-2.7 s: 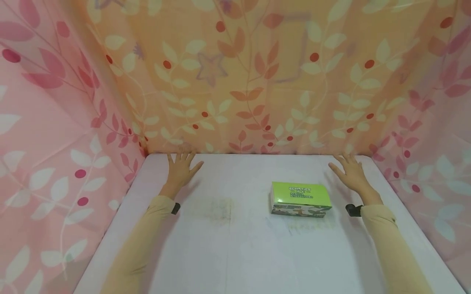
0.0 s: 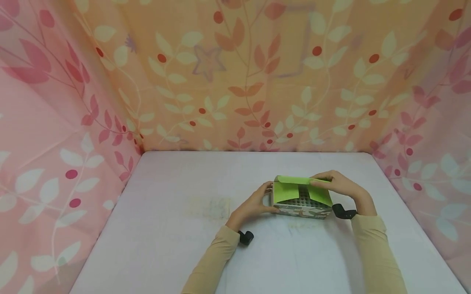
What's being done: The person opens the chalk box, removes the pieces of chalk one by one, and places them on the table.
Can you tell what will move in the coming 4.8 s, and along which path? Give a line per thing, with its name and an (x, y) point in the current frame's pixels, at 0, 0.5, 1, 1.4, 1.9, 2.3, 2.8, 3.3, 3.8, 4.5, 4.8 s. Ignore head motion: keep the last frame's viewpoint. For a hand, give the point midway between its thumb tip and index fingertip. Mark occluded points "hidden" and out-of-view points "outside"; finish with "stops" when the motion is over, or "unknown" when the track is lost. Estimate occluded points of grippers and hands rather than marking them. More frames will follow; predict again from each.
left hand: (277, 197) (277, 197) (277, 197) (276, 197) (280, 190) (284, 191) (274, 188) (268, 193) (269, 196) (265, 179) (284, 185)
right hand: (311, 182) (321, 167) (324, 171) (321, 168) (324, 175) (316, 189) (332, 187) (341, 193) (341, 196) (331, 171) (311, 174)

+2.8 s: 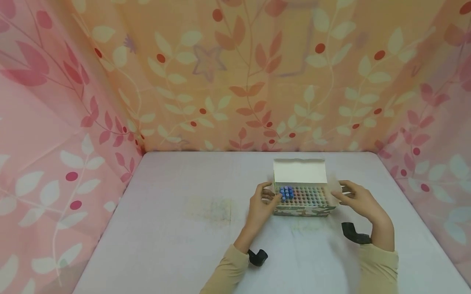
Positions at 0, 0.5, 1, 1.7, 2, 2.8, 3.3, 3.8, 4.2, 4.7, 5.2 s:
blue chalk stick: hidden hidden hidden hidden hidden hidden hidden (290, 188) (289, 184) (277, 181) (251, 191)
left hand: (276, 189) (270, 195) (271, 197) (266, 180) (286, 187) (291, 188) (291, 188) (291, 184) (288, 178) (273, 174) (248, 180)
right hand: (336, 189) (345, 195) (345, 197) (335, 172) (314, 175) (309, 178) stops

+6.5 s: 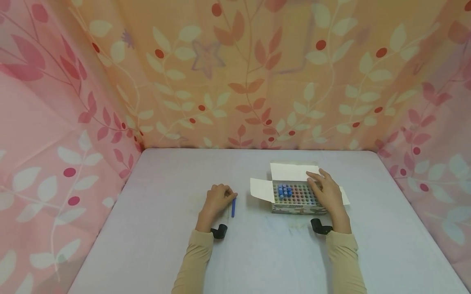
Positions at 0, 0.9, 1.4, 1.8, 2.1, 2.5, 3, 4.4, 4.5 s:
left hand: (233, 196) (239, 189) (256, 179) (277, 187) (286, 190) (289, 190) (290, 190) (291, 185) (291, 184)

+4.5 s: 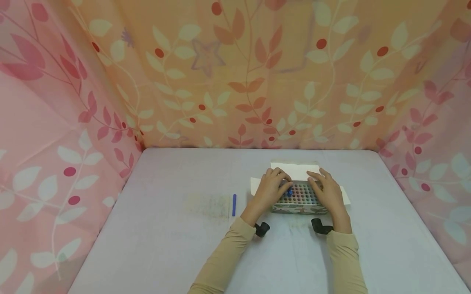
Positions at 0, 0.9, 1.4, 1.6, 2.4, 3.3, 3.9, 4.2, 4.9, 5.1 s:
blue chalk stick: (290, 188) (281, 186) (262, 186) (256, 186) (230, 198) (228, 206) stops
left hand: (292, 184) (280, 179) (262, 179) (254, 179) (231, 188) (227, 196) (228, 196) (228, 196) (241, 184) (256, 183)

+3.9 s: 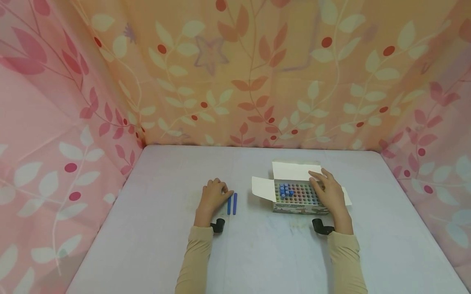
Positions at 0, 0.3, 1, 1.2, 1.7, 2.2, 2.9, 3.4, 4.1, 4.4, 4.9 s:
left hand: (228, 194) (228, 194) (243, 183) (257, 182) (288, 192) (293, 193) (293, 194) (292, 194) (293, 191) (293, 190) (287, 183)
right hand: (311, 177) (311, 176) (311, 176) (311, 176) (311, 177) (311, 177) (309, 178) (301, 190) stops

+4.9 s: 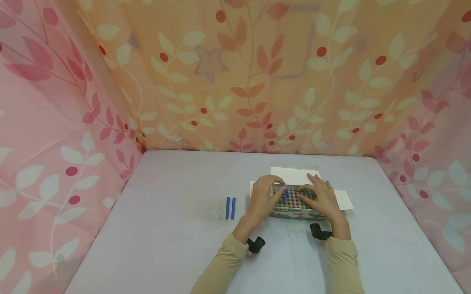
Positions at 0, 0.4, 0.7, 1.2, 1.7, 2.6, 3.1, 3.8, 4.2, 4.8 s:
blue chalk stick: (285, 190) (276, 190) (263, 191) (249, 193) (235, 192) (221, 207) stops
left hand: (285, 186) (275, 185) (263, 186) (249, 188) (235, 185) (222, 197) (222, 195) (223, 196) (223, 197) (231, 190)

